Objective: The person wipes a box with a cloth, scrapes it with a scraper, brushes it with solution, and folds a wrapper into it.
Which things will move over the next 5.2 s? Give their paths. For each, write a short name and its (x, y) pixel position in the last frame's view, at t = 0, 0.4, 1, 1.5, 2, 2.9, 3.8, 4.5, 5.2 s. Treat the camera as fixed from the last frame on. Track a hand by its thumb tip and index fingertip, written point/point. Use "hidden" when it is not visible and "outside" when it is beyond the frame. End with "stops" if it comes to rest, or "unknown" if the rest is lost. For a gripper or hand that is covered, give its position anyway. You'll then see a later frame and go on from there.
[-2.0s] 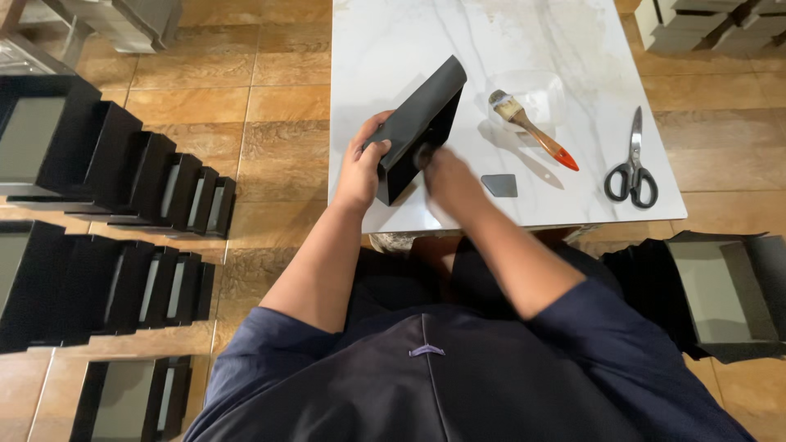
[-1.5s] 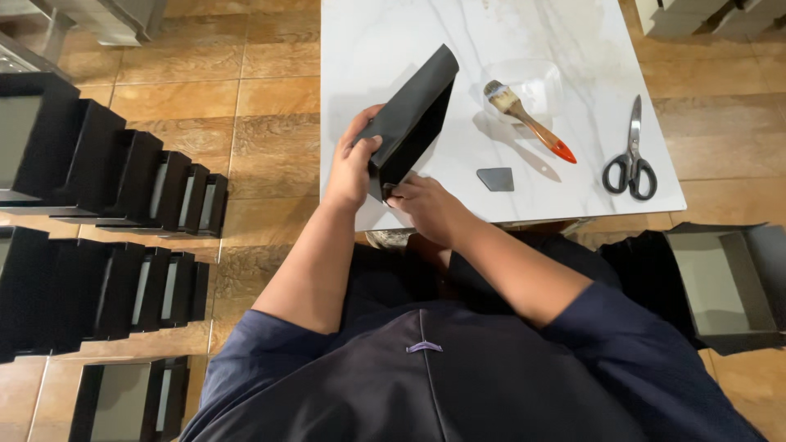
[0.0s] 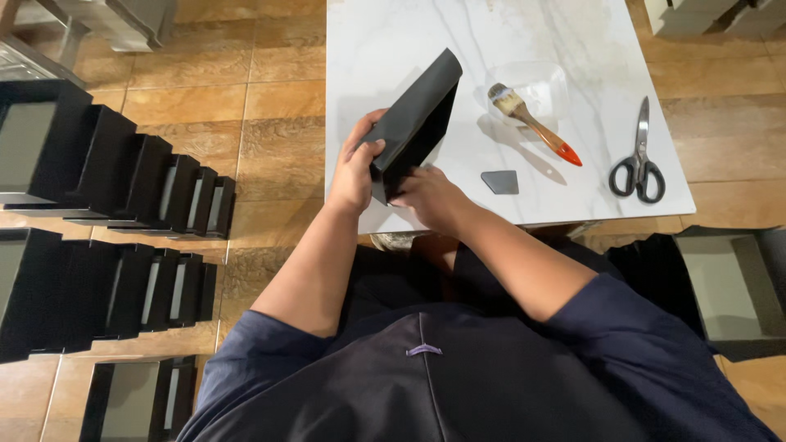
crumpled grey patterned cloth: hidden (430, 140) (429, 142) (432, 140) (435, 138) hidden hidden hidden (491, 178)
flat grey scraper: (501, 182) (501, 182) (501, 182) (501, 182) (501, 182) (501, 182) (501, 182) (501, 182) (446, 184)
right hand: (405, 201)/(393, 206) (432, 153)/(435, 158) (432, 154)/(434, 158) (431, 146)/(440, 151) (433, 154)/(446, 154) (444, 165)/(445, 167) (417, 174)/(411, 191) (436, 157)/(442, 165) (482, 222)/(496, 189)

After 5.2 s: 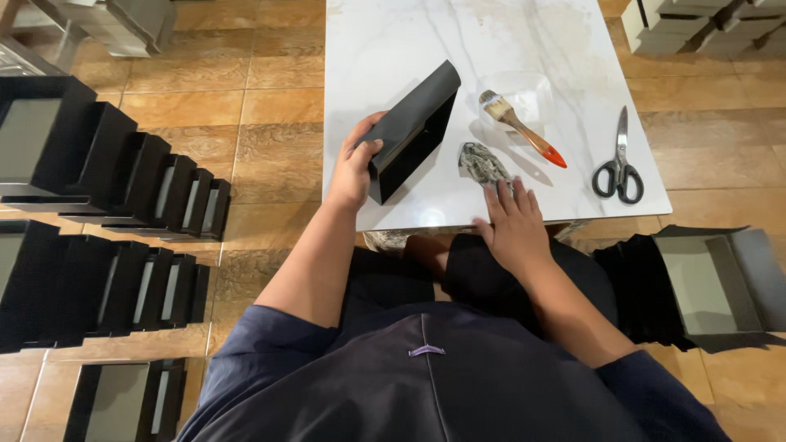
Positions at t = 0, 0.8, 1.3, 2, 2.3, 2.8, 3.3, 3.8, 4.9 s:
flat grey scraper: (442, 184) (387, 186) (389, 183) (392, 178) (394, 176) (398, 172) (443, 130) (437, 133) (388, 184)
right hand: (475, 220)/(487, 189) (394, 198)/(396, 198) (401, 187)/(405, 184) (397, 195)/(398, 196) (416, 181)/(417, 178) (404, 189)/(405, 191) (440, 126)/(446, 132) (435, 140)/(440, 145) (398, 199)/(401, 203)

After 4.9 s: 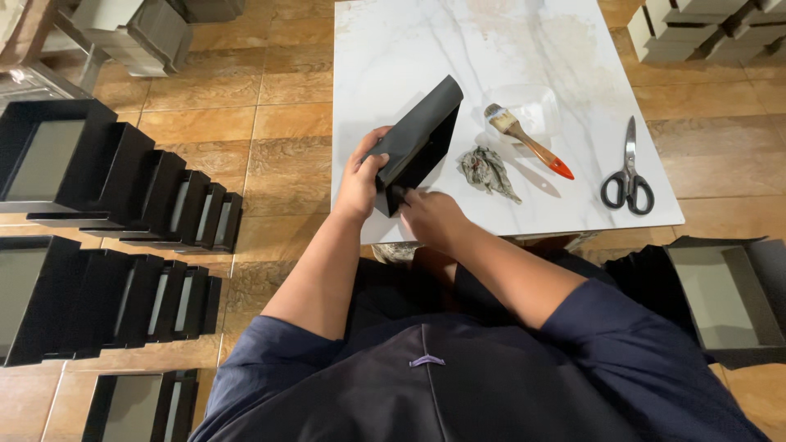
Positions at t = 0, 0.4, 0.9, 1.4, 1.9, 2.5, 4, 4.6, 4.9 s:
black cardboard box: (416, 142) (415, 141) (416, 141) (419, 144) (417, 142) (423, 140) (393, 146) (389, 152) (389, 154)
flat grey scraper: (397, 195) (399, 194) (422, 164) (442, 165) (427, 167) hidden hidden hidden (389, 198)
left hand: (386, 157)/(395, 125) (387, 157)/(396, 125) (386, 157)/(394, 126) (387, 158)/(397, 127) (384, 154)/(395, 127) (390, 152)/(399, 123) (347, 192)/(351, 155) stops
right hand: (407, 211)/(410, 214) (414, 212)/(406, 210) (415, 183)/(424, 192) (437, 180)/(445, 172) (428, 183)/(429, 187) (426, 181)/(430, 188) (408, 178)/(414, 189) (396, 219)/(405, 218) (389, 209)/(397, 209)

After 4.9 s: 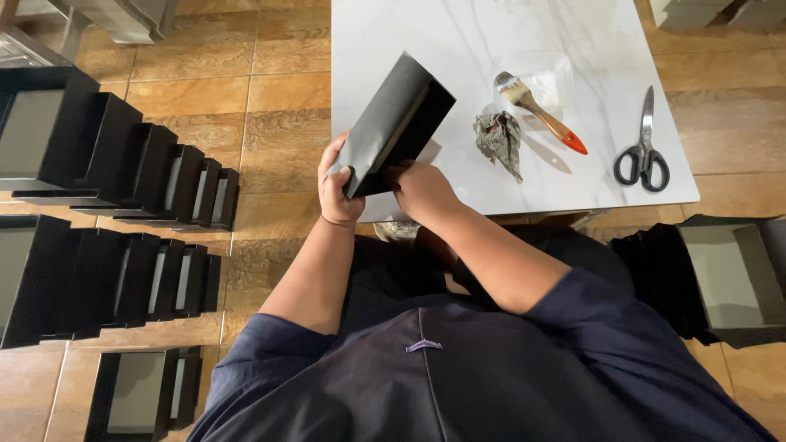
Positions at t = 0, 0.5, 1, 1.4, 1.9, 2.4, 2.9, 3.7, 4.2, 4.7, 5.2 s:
black cardboard box: (393, 126) (392, 128) (395, 123) (400, 119) (401, 117) (398, 115) (401, 114) (421, 107) stops
left hand: (347, 174)/(350, 134) (347, 175)/(351, 135) (350, 169)/(355, 130) (354, 159)/(358, 121) (356, 158)/(359, 120) (357, 158)/(360, 120) (361, 154)/(363, 116) (390, 121)/(396, 87) stops
right hand: (391, 186)/(400, 186) (401, 189)/(405, 192) (428, 162)/(432, 163) (432, 153)/(432, 150) (432, 138)/(431, 129) (425, 148)/(429, 144) (399, 175)/(399, 178) (409, 178)/(409, 182) (413, 175)/(415, 164) (425, 144)/(429, 143) (434, 140)/(438, 140)

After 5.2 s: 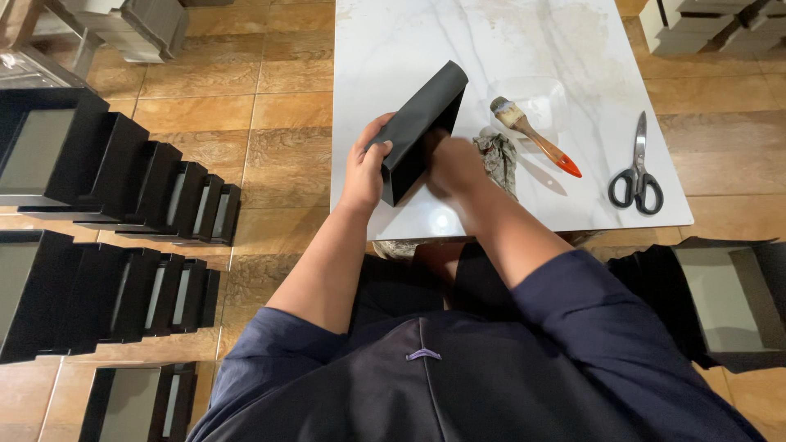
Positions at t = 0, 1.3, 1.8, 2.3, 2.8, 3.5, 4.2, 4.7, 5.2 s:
flat grey scraper: hidden hidden hidden hidden hidden (420, 166) (422, 163) (404, 188) (402, 189)
right hand: (433, 162)/(437, 162) (443, 135)/(449, 131) (446, 148)/(454, 148) (443, 150)/(446, 150) (430, 176)/(440, 174) (422, 176)/(427, 177) (424, 174)/(431, 173) (407, 195)/(409, 195) (434, 178)/(440, 178)

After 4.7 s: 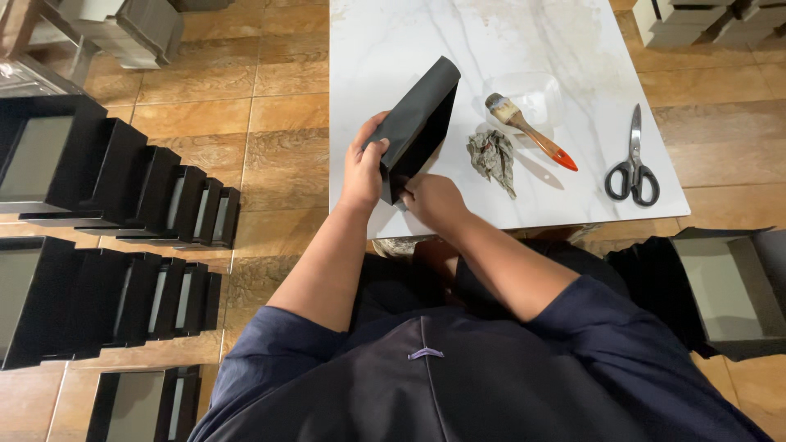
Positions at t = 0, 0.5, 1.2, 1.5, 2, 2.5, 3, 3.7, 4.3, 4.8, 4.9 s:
black cardboard box: (415, 126) (414, 128) (413, 129) (412, 129) (415, 129) (414, 127) (413, 128) (414, 128) (372, 123) (381, 160) (407, 162)
flat grey scraper: (402, 187) (400, 188) (397, 190) (396, 191) (407, 176) (419, 160) (398, 183) (426, 171) (456, 158) (471, 169) (474, 172)
left hand: (388, 144)/(392, 112) (385, 142)/(390, 111) (384, 142)/(389, 112) (384, 143)/(389, 112) (384, 143)/(391, 112) (385, 143)/(390, 110) (386, 144)/(391, 113) (386, 143)/(391, 111) (332, 147)/(329, 123) (379, 240)/(377, 228) (399, 259)/(393, 237)
right hand: (404, 194)/(406, 194) (431, 176)/(436, 176) (414, 188)/(417, 184) (404, 200)/(411, 199) (397, 201)/(400, 197) (422, 170)/(429, 170) (401, 196)/(402, 194) (409, 195)/(412, 181) (452, 170)/(452, 164) (432, 148)/(430, 147) (436, 118)/(432, 118)

